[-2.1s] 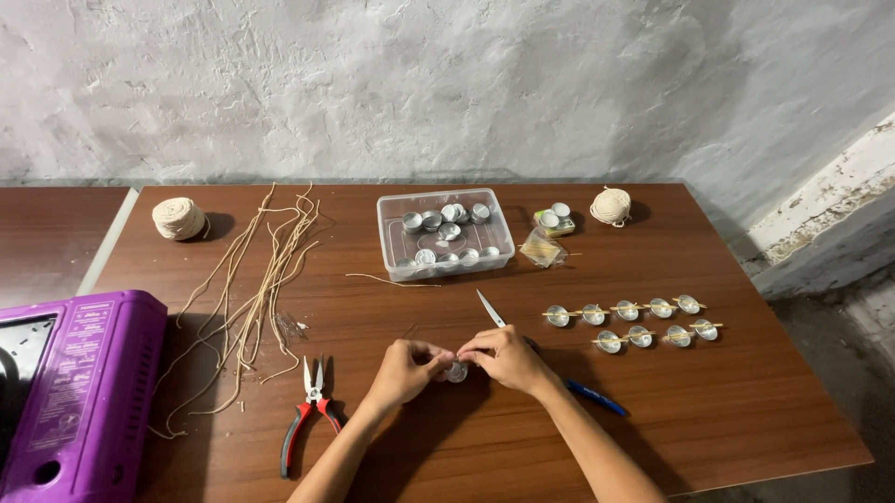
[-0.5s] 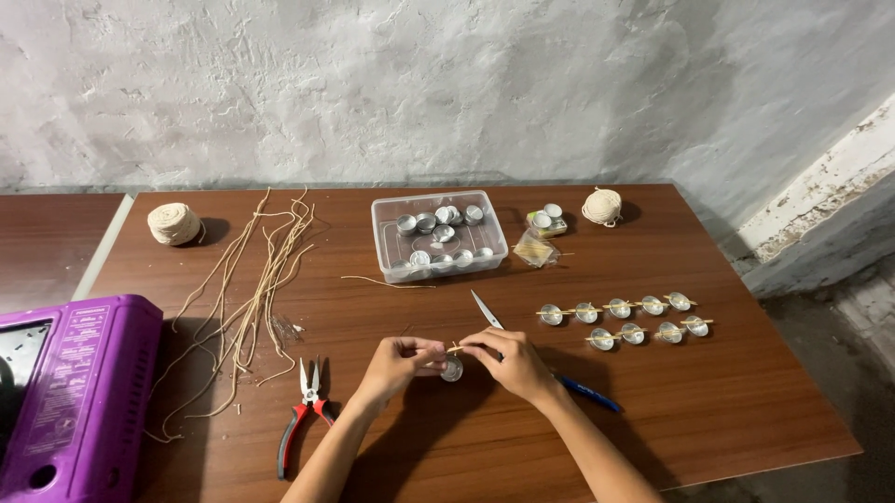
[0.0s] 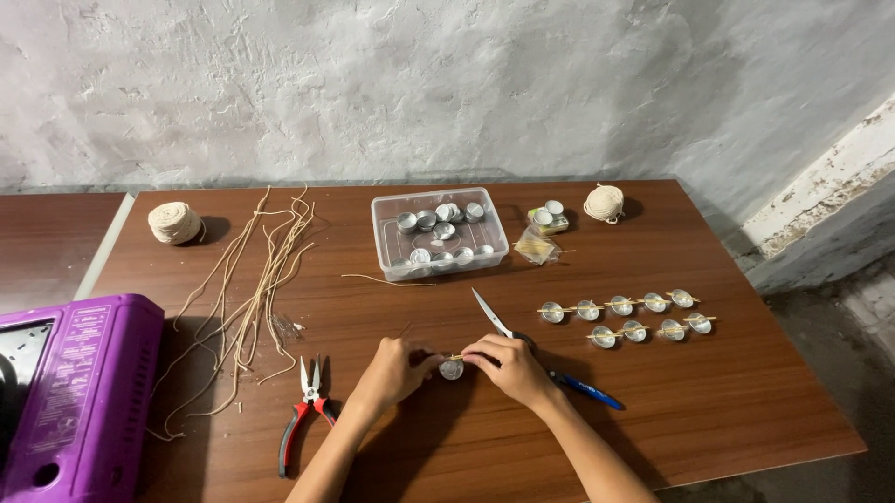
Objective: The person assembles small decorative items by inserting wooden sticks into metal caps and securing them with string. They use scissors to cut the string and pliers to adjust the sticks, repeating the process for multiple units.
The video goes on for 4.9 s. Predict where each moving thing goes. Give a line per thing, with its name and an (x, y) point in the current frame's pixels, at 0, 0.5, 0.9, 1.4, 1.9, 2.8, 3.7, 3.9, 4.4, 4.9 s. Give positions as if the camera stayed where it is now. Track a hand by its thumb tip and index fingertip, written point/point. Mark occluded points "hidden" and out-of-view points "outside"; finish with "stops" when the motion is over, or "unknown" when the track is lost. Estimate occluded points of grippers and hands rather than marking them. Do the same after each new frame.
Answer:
left hand: (443, 358)/(438, 358) (436, 365)/(437, 363) (439, 368)/(436, 365) (438, 368)/(438, 365) (439, 372)/(437, 366) (442, 377)/(439, 368) (446, 378)/(439, 366) (446, 378)/(438, 366) stops
right hand: (464, 356)/(462, 355) (464, 364)/(460, 363) (465, 365)/(462, 366) (466, 365)/(464, 363) (466, 368)/(464, 362) (467, 370)/(465, 365) (466, 374)/(466, 361) (462, 384)/(463, 357) stops

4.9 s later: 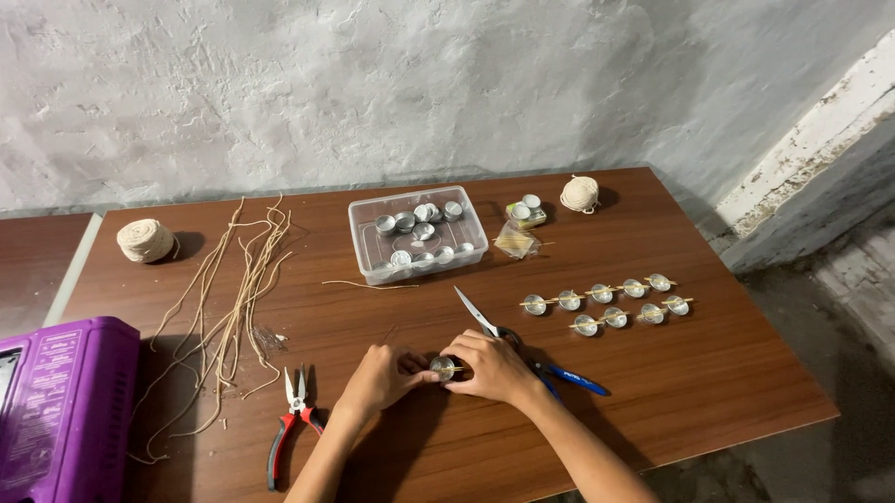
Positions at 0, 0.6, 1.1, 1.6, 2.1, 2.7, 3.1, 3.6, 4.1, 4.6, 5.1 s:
metal tealight cup with wick: (442, 369) (498, 343) (557, 308) (558, 307) (549, 309) (549, 324) stops
wooden wick-holder sticks: (443, 369) (497, 346) (553, 317) (551, 318) (546, 319) (553, 334) stops
empty metal tealight cup: (385, 225) (385, 225) (385, 225) (385, 225) (385, 225) (385, 225) (387, 221) (416, 240) (454, 326) (441, 370) (441, 370)
empty metal tealight cup: (385, 224) (385, 224) (385, 224) (385, 224) (385, 224) (385, 224) (387, 220) (417, 239) (455, 324) (477, 356) (407, 229)
left hand: (438, 378)/(427, 367) (439, 370)/(423, 356) (435, 369)/(424, 355) (435, 365)/(425, 353) (433, 363)/(422, 352) (417, 356)/(392, 356) (422, 359)/(396, 360) (421, 362)/(394, 360) (392, 344)/(375, 338) (405, 352)/(390, 335) (387, 335)/(376, 325)
right hand: (448, 385)/(446, 357) (500, 364)/(499, 338) (552, 333)/(550, 306) (548, 337)/(549, 312) (544, 340)/(549, 308) (425, 232)/(423, 218) (383, 233)/(386, 208) (407, 255)/(408, 233) (453, 341)/(455, 318) (481, 382)/(476, 333) (413, 246)/(402, 212)

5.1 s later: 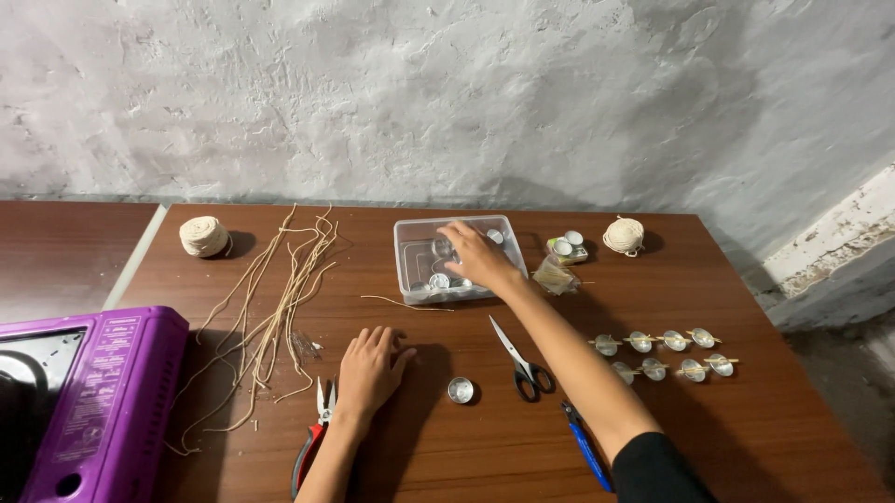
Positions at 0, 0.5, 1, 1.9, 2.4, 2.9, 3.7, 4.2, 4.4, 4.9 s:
empty metal tealight cup: (442, 247) (419, 257) stops
black-handled scissors: (520, 362) (524, 365) (520, 362) (504, 357) (487, 381) (491, 377) (501, 364) (524, 350) (522, 350) (510, 353)
short length of wick string: (406, 305) (404, 304) (414, 313) (422, 344) (433, 356) (437, 348) (411, 326) stops
left hand: (412, 350)/(401, 339) (422, 327)/(439, 309) (440, 318)/(436, 315) (448, 337)/(447, 338) (460, 350)/(463, 355) (468, 348)/(470, 348) (448, 332)/(454, 328) (427, 370)/(427, 352) (420, 368)/(420, 357) (417, 370)/(414, 356)
right hand: (447, 265)/(439, 231) (526, 382)/(537, 367) (516, 384)/(523, 368) (526, 382)/(486, 378) (470, 401)/(474, 403) (486, 398)/(497, 408) (486, 384)/(491, 375) (525, 376)/(529, 355) (528, 377)/(529, 355) (484, 364)/(484, 351)

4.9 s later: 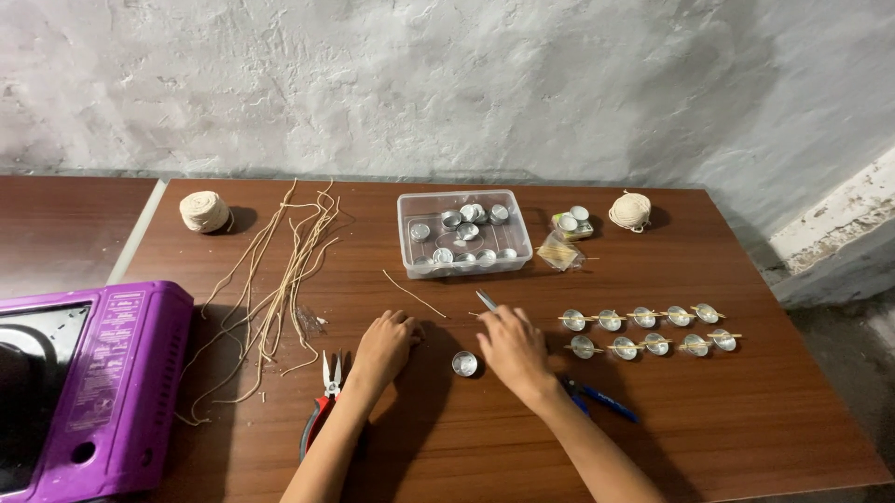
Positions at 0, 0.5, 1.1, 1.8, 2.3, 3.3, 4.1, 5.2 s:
thin wire: hidden (424, 334) (436, 323) (446, 329) (448, 332) (454, 323) stops
left hand: (416, 344)/(413, 331) (410, 343)/(402, 322) (436, 322)/(434, 314) (441, 323)/(440, 320) (448, 326)/(447, 325) (447, 323)/(449, 318) (448, 325)/(447, 319) (455, 337)/(456, 325)
right hand: (482, 338)/(482, 326) (434, 345)/(439, 338) (437, 334)/(437, 327) (450, 338)/(449, 327) (452, 342)/(449, 333) (465, 331)/(457, 318) (457, 335)/(455, 325) (457, 326)/(457, 320)

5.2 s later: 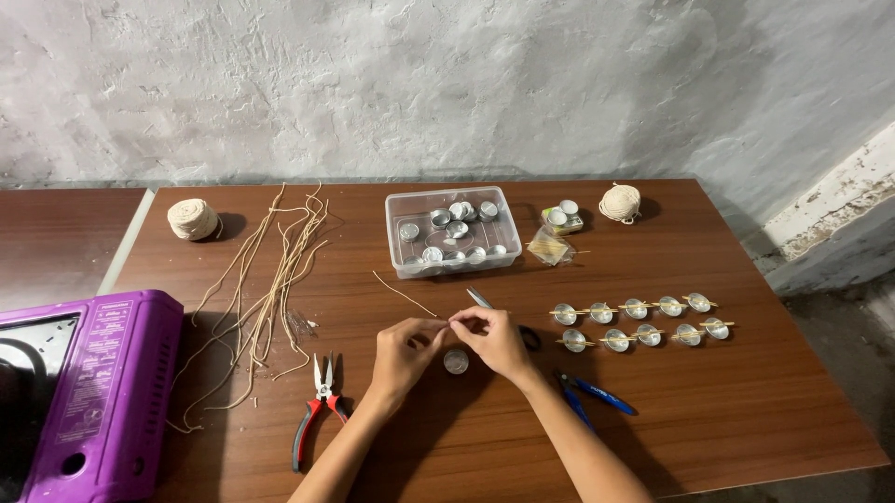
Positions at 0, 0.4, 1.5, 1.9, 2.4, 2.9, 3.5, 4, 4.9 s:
left hand: (447, 335)/(447, 323) (454, 339)/(455, 330) (441, 333)/(444, 323) (441, 325)/(438, 319) (444, 325)/(445, 320) (445, 329)/(447, 322) (440, 322)/(444, 320) (445, 326)/(451, 327) (438, 322)/(432, 293)
right hand: (449, 324)/(449, 318) (455, 321)/(455, 310) (464, 327)/(459, 319) (465, 321)/(462, 318) (472, 327)/(468, 327) (472, 332)/(469, 330) (465, 323)/(466, 318) (469, 311)/(467, 311) (467, 313)/(467, 312)

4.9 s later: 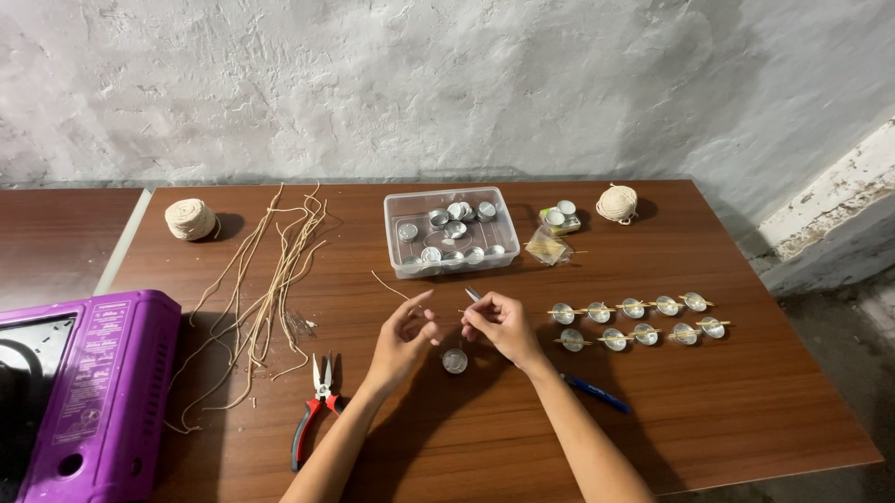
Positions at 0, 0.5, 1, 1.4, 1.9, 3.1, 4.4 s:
thin wire: (460, 333) (453, 321) (446, 314) (447, 311) (446, 321) (447, 322) (456, 322)
blue-handled wire cutters: (583, 394) (583, 394) (583, 394) (586, 397) (491, 386) (462, 355) (473, 356)
left hand: (437, 322)/(430, 293) (442, 322)/(442, 309) (438, 316)/(441, 320) (436, 313)/(439, 323) (435, 320)/(443, 330) (436, 320)/(441, 332) (447, 325)/(445, 337)
right hand: (465, 313)/(465, 313) (462, 319)/(461, 316) (545, 403)/(577, 347) (577, 417)/(600, 382) (511, 378)/(463, 379) (470, 356)/(448, 357) (478, 356)/(461, 365)

